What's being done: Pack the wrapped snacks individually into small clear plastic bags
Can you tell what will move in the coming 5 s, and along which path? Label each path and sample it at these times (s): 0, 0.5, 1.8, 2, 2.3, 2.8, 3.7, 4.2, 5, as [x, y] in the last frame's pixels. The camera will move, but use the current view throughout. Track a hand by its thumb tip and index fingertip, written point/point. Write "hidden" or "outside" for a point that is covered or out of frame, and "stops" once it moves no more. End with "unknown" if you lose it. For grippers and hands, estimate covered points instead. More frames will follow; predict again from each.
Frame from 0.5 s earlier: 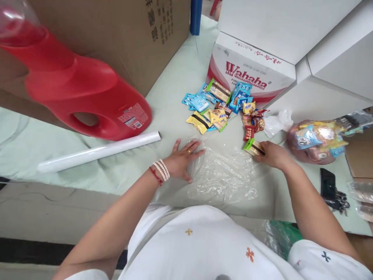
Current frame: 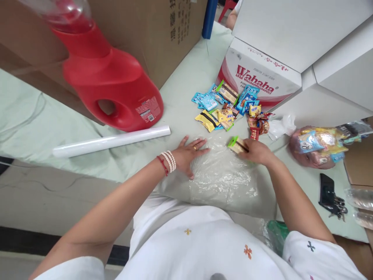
green-edged wafer snack packet: [238, 146] [219, 165] [232, 164] [228, 163] [224, 163] [228, 167] [239, 164] [223, 165] [224, 169]
small clear plastic bag: [221, 173] [221, 173] [216, 157] [216, 156] [212, 163] [223, 168] [227, 167] [217, 167] [216, 174]
left hand: [191, 179]/[209, 151] [188, 174]/[206, 147] [207, 170]/[219, 163] [221, 176]/[231, 170] [222, 177]/[229, 170] [203, 154]/[210, 158] [230, 174]/[239, 171] [213, 170]/[210, 155] [207, 187]/[200, 192]
right hand: [238, 156]/[241, 152] [227, 173]/[222, 161] [224, 144]/[221, 137] [224, 144]/[221, 142] [234, 160]/[229, 162] [233, 176]/[219, 174] [250, 162]/[246, 162] [230, 175]/[222, 165] [227, 178]/[221, 166]

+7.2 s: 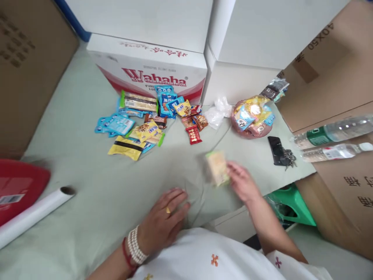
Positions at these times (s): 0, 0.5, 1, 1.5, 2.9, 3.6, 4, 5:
green-edged wafer snack packet: [217, 168] [242, 135] [264, 108] stops
small clear plastic bag: [217, 168] [242, 135] [264, 108] stops
small clear plastic bag: hidden hidden hidden hidden [223, 137] [184, 174] [175, 161] [166, 175]
left hand: [178, 213]/[188, 208] [167, 209]/[174, 202] [166, 209]/[174, 203] [165, 209]/[173, 203] [160, 206]/[166, 201] [162, 187]/[162, 190] [163, 178]/[160, 171] [151, 167]/[150, 175]

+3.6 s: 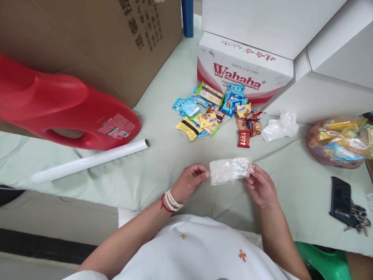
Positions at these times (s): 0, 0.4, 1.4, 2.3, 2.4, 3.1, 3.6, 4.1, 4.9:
small clear plastic bag: [230, 170] [226, 155] [216, 164] [224, 170] [228, 175] [231, 173] [230, 170] [230, 170] [228, 177]
left hand: [211, 172]/[205, 175] [211, 165]/[210, 158] [208, 152]/[202, 157] [215, 158]/[212, 162] [218, 162]/[217, 166] [221, 176]/[215, 168] [216, 176]/[214, 174] [216, 181]/[221, 182] [221, 170]/[218, 174]
right hand: [250, 169]/[250, 171] [247, 164]/[247, 165] [235, 165]/[236, 156] [233, 155]/[233, 161] [238, 156]/[240, 163] [251, 166]/[251, 165] [223, 174]/[220, 174] [219, 171]/[220, 175] [220, 175]/[221, 178]

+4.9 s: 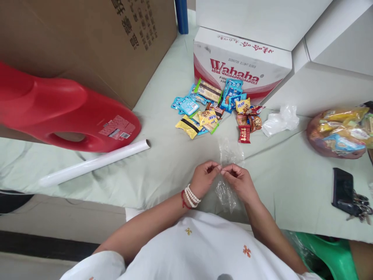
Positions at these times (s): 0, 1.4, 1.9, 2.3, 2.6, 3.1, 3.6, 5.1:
small clear plastic bag: [229, 173] [224, 178] [212, 170] [205, 176] [206, 173] [209, 166] [209, 163] [211, 176]
yellow snack packets: [198, 123] [198, 123] [198, 123] [198, 123] [198, 123] [198, 123] [198, 123] [189, 121]
left hand: [223, 166]/[220, 170] [213, 163]/[209, 175] [183, 149]/[185, 157] [178, 155]/[177, 160] [187, 159]/[186, 155] [176, 147]/[178, 153] [195, 170]/[192, 152] [196, 180]/[196, 160]
right hand: [221, 171]/[223, 174] [233, 167]/[233, 170] [242, 166]/[244, 170] [241, 175]/[242, 167] [230, 173]/[226, 167] [241, 143]/[242, 147] [232, 171]/[238, 156] [193, 122]/[200, 116]

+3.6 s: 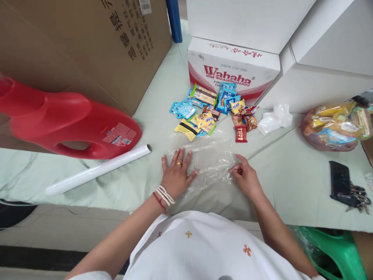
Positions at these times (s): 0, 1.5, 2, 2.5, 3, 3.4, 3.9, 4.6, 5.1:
small clear plastic bag: [209, 163] [212, 176] [212, 176] [212, 176] [212, 176] [214, 166] [208, 161] [213, 164] [214, 171]
yellow snack packets: [196, 125] [188, 125] [187, 129] [213, 173] [217, 173] [217, 173] [217, 173] [220, 171] [217, 172]
left hand: [195, 171]/[192, 154] [197, 180]/[196, 161] [197, 182]/[195, 161] [193, 179]/[191, 158] [186, 216]/[194, 207] [190, 173]/[189, 178] [171, 163]/[174, 159] [209, 179]/[221, 172] [195, 182]/[208, 178]
right hand: [232, 169]/[236, 155] [191, 124]/[198, 118] [192, 140]/[194, 129] [219, 181]/[213, 166] [238, 206]/[233, 201] [245, 176]/[239, 176] [237, 167]/[233, 165] [215, 150]/[210, 151] [224, 180]/[210, 179]

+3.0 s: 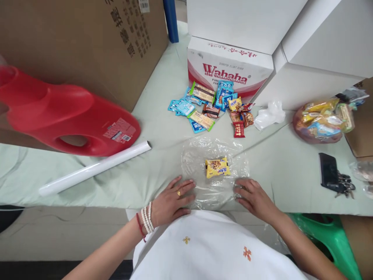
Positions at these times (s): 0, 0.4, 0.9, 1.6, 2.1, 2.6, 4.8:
small clear plastic bag: [215, 171] [214, 160] [209, 157] [213, 159] [216, 165] [216, 166] [370, 150]
yellow snack packets: [217, 167] [217, 167] [217, 167] [221, 164] [219, 165] [217, 166] [370, 149]
left hand: [189, 209]/[196, 200] [192, 166]/[191, 171] [174, 156]/[177, 152] [210, 173]/[221, 165] [198, 175]/[210, 171] [208, 166]/[202, 167] unknown
right hand: [239, 197]/[234, 193] [245, 166]/[239, 168] [236, 159]/[232, 158] [215, 145]/[210, 146] [225, 173]/[211, 173] [224, 173]/[213, 176] [360, 156]/outside

